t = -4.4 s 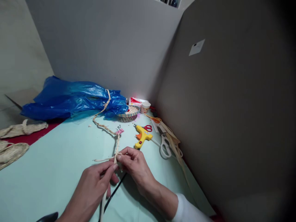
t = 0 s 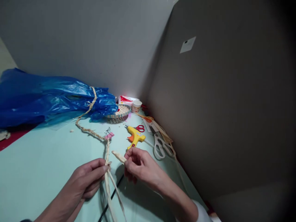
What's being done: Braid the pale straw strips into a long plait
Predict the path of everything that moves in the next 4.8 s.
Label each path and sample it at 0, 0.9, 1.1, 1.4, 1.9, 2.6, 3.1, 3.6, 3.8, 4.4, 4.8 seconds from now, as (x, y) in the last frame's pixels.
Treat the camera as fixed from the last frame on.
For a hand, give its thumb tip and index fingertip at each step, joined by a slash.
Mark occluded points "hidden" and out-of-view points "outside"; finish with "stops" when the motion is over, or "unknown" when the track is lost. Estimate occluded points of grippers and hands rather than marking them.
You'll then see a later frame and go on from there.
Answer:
pale straw strip: (124, 160) (117, 192) (120, 196) (119, 194) (124, 197) (119, 196) (122, 177) (210, 145) (193, 144) (158, 142) (158, 142)
left hand: (114, 170)/(108, 168) (117, 173)/(112, 170) (117, 172)/(114, 168) (118, 173)/(114, 169) (117, 171)/(114, 170) (119, 173)/(115, 169) (115, 168)/(111, 174) (115, 166)/(109, 176) (116, 165)/(111, 173) (117, 169)/(114, 169) (118, 167)/(115, 166)
right hand: (119, 165)/(125, 164) (117, 177)/(121, 184) (117, 174)/(119, 178) (117, 168)/(118, 171) (115, 169)/(118, 173) (112, 170)/(117, 171) (121, 162)/(126, 163) (197, 113)/(193, 117) (152, 137)/(147, 133) (118, 168)/(119, 174) (125, 165)/(125, 168)

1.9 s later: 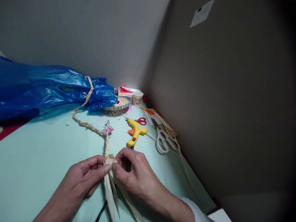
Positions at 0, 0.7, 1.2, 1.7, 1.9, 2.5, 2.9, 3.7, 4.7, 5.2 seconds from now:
pale straw strip: (124, 192) (118, 193) (121, 172) (225, 139) (202, 137) (162, 136) stops
left hand: (115, 168)/(112, 166) (117, 170)/(113, 165) (113, 165)/(108, 171) (112, 163)/(107, 173) (112, 162)/(109, 170) (115, 166)/(112, 165) (115, 164)/(113, 162) (114, 167)/(114, 154) (113, 166)/(108, 170) (114, 165)/(110, 172)
right hand: (113, 166)/(116, 169) (107, 168)/(115, 168) (117, 161)/(124, 160) (214, 100)/(207, 106) (154, 131)/(149, 126) (115, 164)/(117, 171) (125, 161)/(125, 164) (116, 166)/(110, 176) (115, 177)/(112, 183) (115, 177)/(112, 191)

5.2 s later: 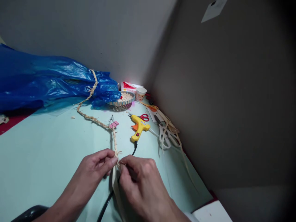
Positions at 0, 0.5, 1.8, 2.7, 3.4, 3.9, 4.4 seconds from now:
left hand: (121, 157)/(116, 163) (120, 159)/(117, 158) (113, 157)/(110, 159) (103, 184)/(110, 182) (119, 164)/(115, 173) (121, 161)/(115, 171) (122, 160)/(120, 164)

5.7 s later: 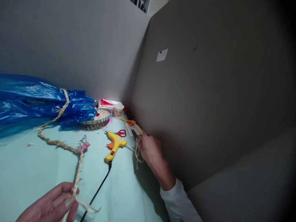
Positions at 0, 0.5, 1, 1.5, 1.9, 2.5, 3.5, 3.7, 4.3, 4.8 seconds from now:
braided straw plait: hidden hidden (80, 155) (82, 155) (82, 155) (80, 157) (74, 160) (73, 161) (73, 163) (71, 164)
pale straw strip: (138, 151) (138, 161) (102, 195) (102, 195) (94, 204) (81, 199) hidden hidden hidden hidden
right hand: (142, 139)/(142, 139) (129, 153)/(128, 146) (98, 192)/(92, 199) (98, 195)/(98, 207) (96, 204)/(91, 219) (83, 199)/(79, 211) (73, 200)/(64, 216) (63, 206)/(63, 221) (66, 204)/outside (61, 207)/outside

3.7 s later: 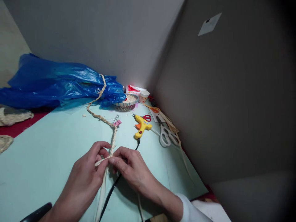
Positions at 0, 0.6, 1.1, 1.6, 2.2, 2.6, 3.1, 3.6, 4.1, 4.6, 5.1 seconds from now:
left hand: (112, 154)/(109, 148) (106, 158)/(106, 163) (109, 171)/(110, 179) (100, 191)/(112, 181) (124, 157)/(119, 163) (123, 158)/(116, 156) (119, 159)/(111, 164) (118, 159)/(111, 161) (114, 156)/(109, 160) (114, 159)/(110, 162) (112, 161)/(110, 155)
right hand: (111, 158)/(112, 167) (113, 157)/(111, 168) (111, 158)/(107, 169) (112, 158)/(106, 167) (119, 155)/(119, 167) (119, 160)/(114, 156) (126, 163)/(122, 163) (114, 181)/(106, 179) (114, 163)/(114, 162) (110, 161)/(109, 175) (111, 163)/(109, 175)

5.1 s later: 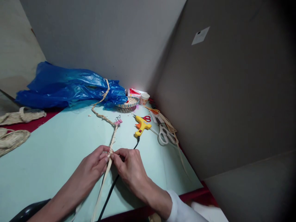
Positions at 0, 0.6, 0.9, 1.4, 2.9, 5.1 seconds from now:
left hand: (114, 154)/(112, 149) (112, 162)/(107, 177) (113, 170)/(114, 179) (107, 172)/(107, 181) (119, 158)/(119, 157) (97, 187)/(113, 185)
right hand: (113, 155)/(111, 166) (114, 156)/(115, 168) (110, 155)/(108, 167) (115, 154)/(117, 166) (113, 174)/(109, 169) (113, 159)/(115, 172)

